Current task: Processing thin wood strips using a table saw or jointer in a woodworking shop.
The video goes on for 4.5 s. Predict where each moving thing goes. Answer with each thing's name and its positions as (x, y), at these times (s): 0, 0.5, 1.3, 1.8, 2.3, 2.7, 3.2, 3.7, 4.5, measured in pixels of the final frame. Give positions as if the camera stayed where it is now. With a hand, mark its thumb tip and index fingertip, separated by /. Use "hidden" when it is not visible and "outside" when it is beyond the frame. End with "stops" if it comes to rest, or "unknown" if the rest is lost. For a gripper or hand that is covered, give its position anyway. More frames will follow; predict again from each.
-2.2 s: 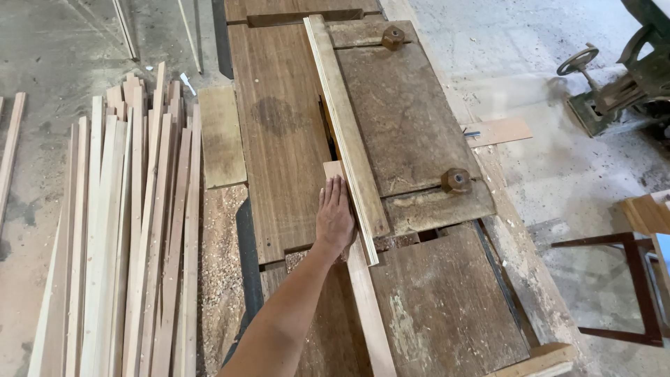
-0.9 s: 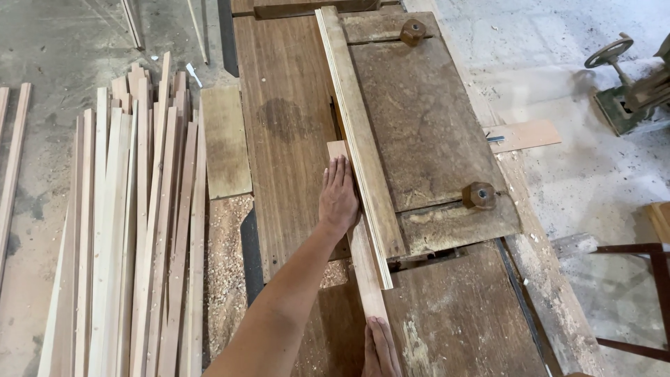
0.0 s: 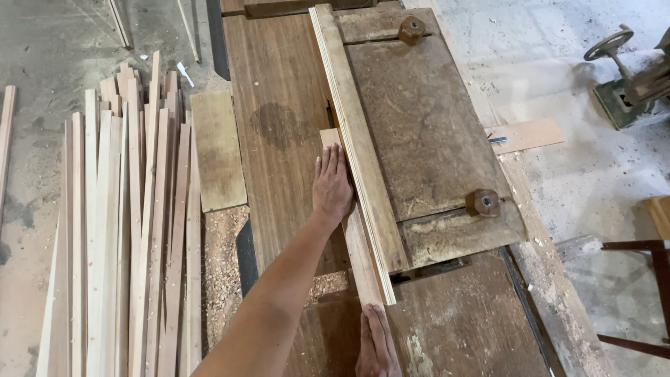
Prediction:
long pale wood strip: (359, 251) (356, 236) (347, 199) (344, 181) (338, 160) (334, 146) (332, 134) (327, 123) (321, 104)
left hand: (344, 169)/(338, 147) (340, 150)/(334, 129) (332, 117)/(326, 97) (332, 100)/(323, 81) (327, 83)/(319, 64) (323, 71)/(315, 54) (321, 63)/(313, 43) (311, 72)/(309, 52) (359, 249)/(356, 230)
right hand: (367, 332)/(367, 311) (364, 308)/(361, 288) (356, 261)/(351, 237) (353, 240)/(346, 211) (344, 209)/(339, 186) (339, 193)/(335, 171) (336, 173)/(331, 153) (328, 158)/(325, 135) (321, 131)/(317, 110)

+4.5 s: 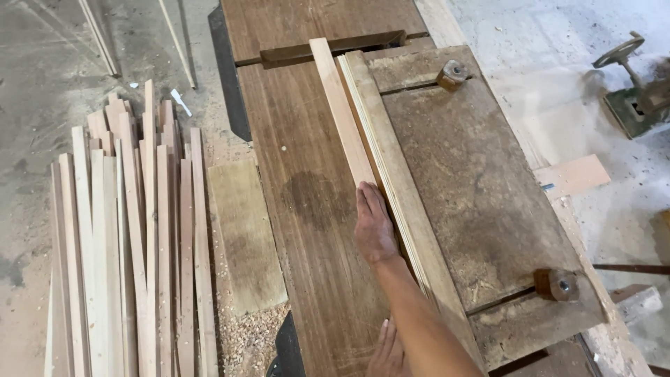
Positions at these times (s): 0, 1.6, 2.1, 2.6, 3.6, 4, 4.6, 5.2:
long pale wood strip: (362, 176) (354, 135) (371, 189) (361, 170) (379, 205) (375, 183) (367, 167) (369, 176)
left hand: (420, 353)/(412, 325) (393, 286)/(400, 260) (379, 238)/(381, 203) (376, 218)/(373, 185) (367, 163)/(360, 135) (360, 138)/(352, 111) (348, 112)/(341, 90) (335, 179)/(327, 154)
right hand: (368, 213)/(362, 189) (338, 168)/(341, 149) unknown

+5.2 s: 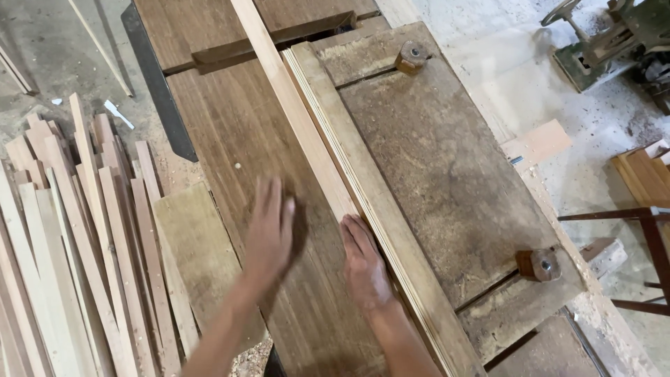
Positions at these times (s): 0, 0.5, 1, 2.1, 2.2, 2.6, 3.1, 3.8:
long pale wood strip: (333, 188) (331, 186) (324, 163) (341, 195) (339, 193) (334, 182) (366, 247) (350, 211)
right hand: (355, 250)/(345, 224) (342, 228)/(338, 202) (332, 208)/(334, 180) outside outside outside/(422, 376) (421, 372)/(412, 352) (399, 323)/(386, 301)

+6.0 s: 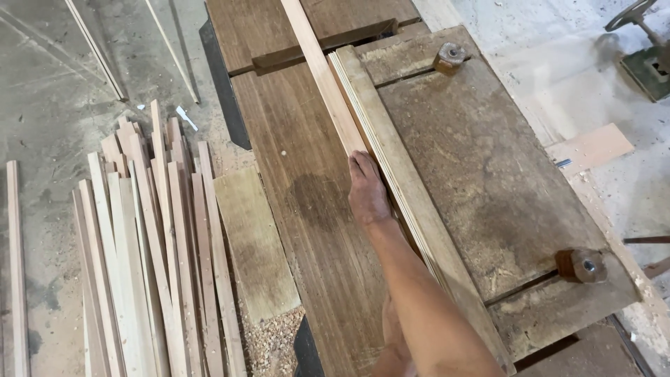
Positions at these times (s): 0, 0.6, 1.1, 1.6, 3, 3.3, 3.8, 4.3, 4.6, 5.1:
long pale wood strip: (353, 143) (364, 173) (375, 195) (375, 180) (377, 197) (372, 184) (365, 165) (346, 117) (336, 103) (332, 91)
left hand: (441, 353)/(437, 328) (411, 264)/(403, 240) (398, 240)/(392, 209) (394, 222)/(383, 188) (355, 152)/(349, 122) (351, 136)/(343, 109) (349, 119)/(340, 102) (373, 164)/(361, 140) (366, 151)/(353, 128) (361, 141)/(349, 120)
right hand: (360, 181)/(357, 157) (348, 211)/(347, 190) outside unknown

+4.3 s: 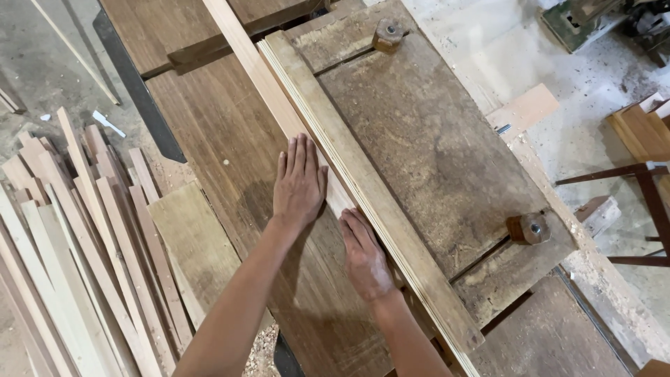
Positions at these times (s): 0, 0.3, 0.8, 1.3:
long pale wood strip: (288, 118) (275, 104) (268, 91) (251, 62)
left hand: (324, 165)/(308, 140) (316, 152)/(298, 128) (309, 141)/(293, 119) (295, 146)/(276, 121)
right hand: (354, 242)/(343, 221) (341, 221)/(331, 201) (328, 202)/(318, 184) (319, 177)/(309, 160)

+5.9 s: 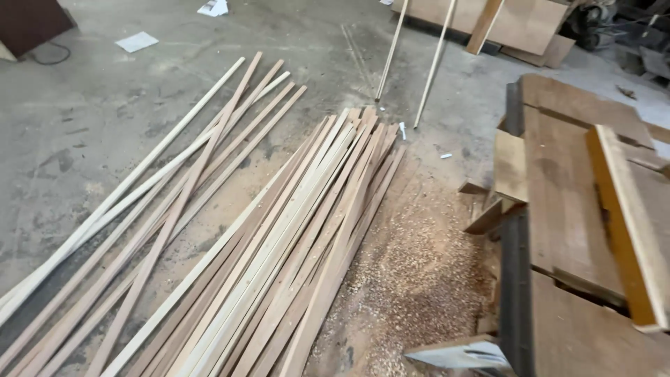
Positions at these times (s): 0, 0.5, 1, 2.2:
long pale wood strip: (333, 267) (353, 286) (529, 225) outside

